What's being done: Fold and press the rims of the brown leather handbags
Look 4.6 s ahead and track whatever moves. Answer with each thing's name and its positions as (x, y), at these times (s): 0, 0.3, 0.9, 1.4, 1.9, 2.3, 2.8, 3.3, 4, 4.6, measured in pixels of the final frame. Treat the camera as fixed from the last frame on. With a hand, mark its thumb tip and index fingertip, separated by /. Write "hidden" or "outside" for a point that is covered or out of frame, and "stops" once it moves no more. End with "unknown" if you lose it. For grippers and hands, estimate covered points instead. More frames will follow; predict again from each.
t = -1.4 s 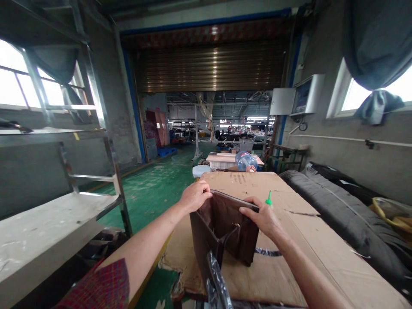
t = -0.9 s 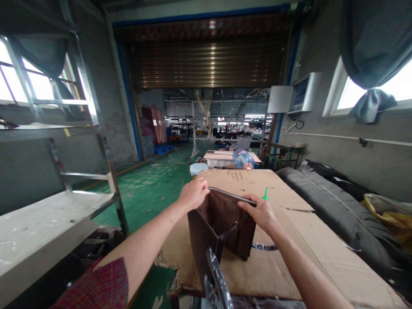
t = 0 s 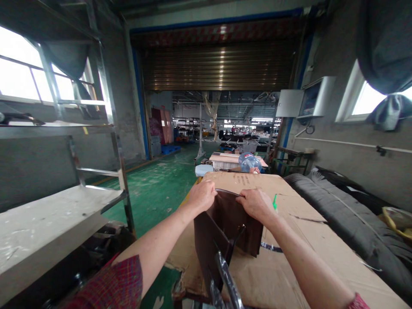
brown leather handbag: (225, 233) (224, 234) (223, 236) (230, 246) (230, 249) (230, 250) (232, 250) (229, 249) (229, 248) (223, 249)
left hand: (215, 193)/(211, 194) (215, 193)/(212, 195) (211, 192)/(211, 195) (210, 207)/(208, 193) (206, 203)/(212, 197) (210, 202)/(214, 201) (213, 200)/(210, 202) (211, 199)/(208, 200) (211, 199)/(209, 199) (203, 202)/(201, 198)
right hand: (237, 198)/(240, 203) (227, 197)/(231, 200) (219, 195)/(222, 195) (228, 201)/(229, 202) (229, 200)/(230, 204) (228, 201)/(229, 204) (226, 200)/(226, 203) (222, 198)/(219, 199) (217, 198)/(216, 199) (217, 198)/(218, 200)

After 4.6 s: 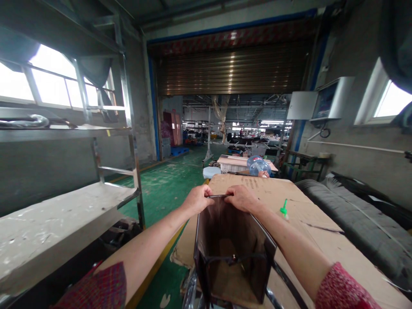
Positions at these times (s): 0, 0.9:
right hand: (226, 199)/(227, 201) (218, 199)/(219, 201)

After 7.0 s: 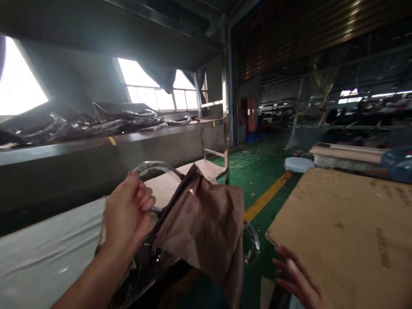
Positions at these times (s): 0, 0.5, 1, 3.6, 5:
brown leather handbag: (203, 227) (245, 212) outside (337, 229) (333, 235)
left hand: (144, 172)/(141, 188) (237, 179)/(243, 199) (262, 206)/(268, 213) (294, 214)/(305, 209) (306, 211)/(310, 211)

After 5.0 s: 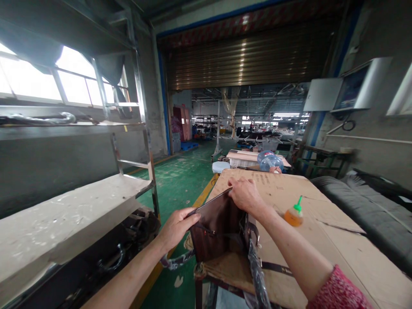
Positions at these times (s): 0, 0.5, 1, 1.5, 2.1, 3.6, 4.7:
left hand: (200, 215)/(206, 213) (201, 215)/(206, 212) (199, 213)/(201, 217) (200, 214)/(201, 219) (199, 212)/(198, 209) (197, 208)/(195, 212) (213, 205)/(213, 205)
right hand: (232, 192)/(229, 186) (231, 192)/(229, 193) (232, 194)/(231, 195) (232, 194)/(231, 196) (233, 194)/(233, 196) (234, 195)/(234, 198) (239, 194)/(239, 196)

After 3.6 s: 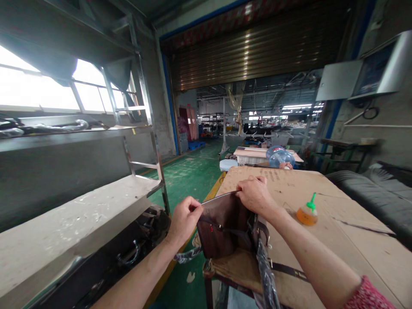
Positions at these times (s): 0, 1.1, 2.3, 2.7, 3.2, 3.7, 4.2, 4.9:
brown leather handbag: (229, 226) (234, 224) stops
left hand: (202, 207)/(200, 211) (218, 204)/(217, 204) (238, 196)/(239, 196) (240, 196)/(239, 197) (247, 190)/(249, 189) stops
right hand: (240, 193)/(240, 196) (245, 192)/(245, 194) (256, 189)/(254, 185) (256, 188)/(254, 188) (269, 178)/(266, 172) (263, 188)/(261, 187) (268, 187)/(265, 184) (258, 190)/(257, 186)

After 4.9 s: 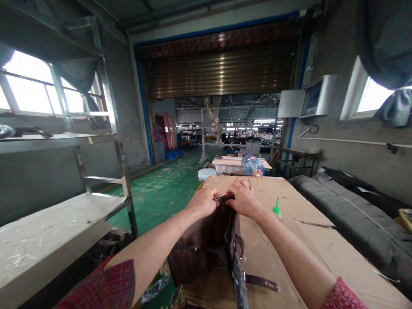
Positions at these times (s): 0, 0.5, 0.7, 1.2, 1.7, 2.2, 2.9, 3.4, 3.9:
brown leather handbag: (207, 242) (206, 242) (206, 242) (204, 242) (201, 244) (205, 239) (219, 251) (219, 247) (221, 244)
left hand: (220, 202)/(219, 202) (218, 203)/(219, 202) (218, 204)/(219, 202) (222, 202)/(220, 202) (200, 197)/(197, 202) (193, 201)/(190, 204) (205, 214)/(216, 202) (201, 211)/(205, 203) (209, 203)/(206, 206)
right hand: (229, 201)/(228, 198) (229, 200)/(228, 200) (229, 199)/(228, 199) (229, 198)/(228, 200) (237, 220)/(237, 209) (227, 225)/(223, 225) (246, 226)/(245, 234) (246, 228)/(248, 238) (249, 225)/(243, 221)

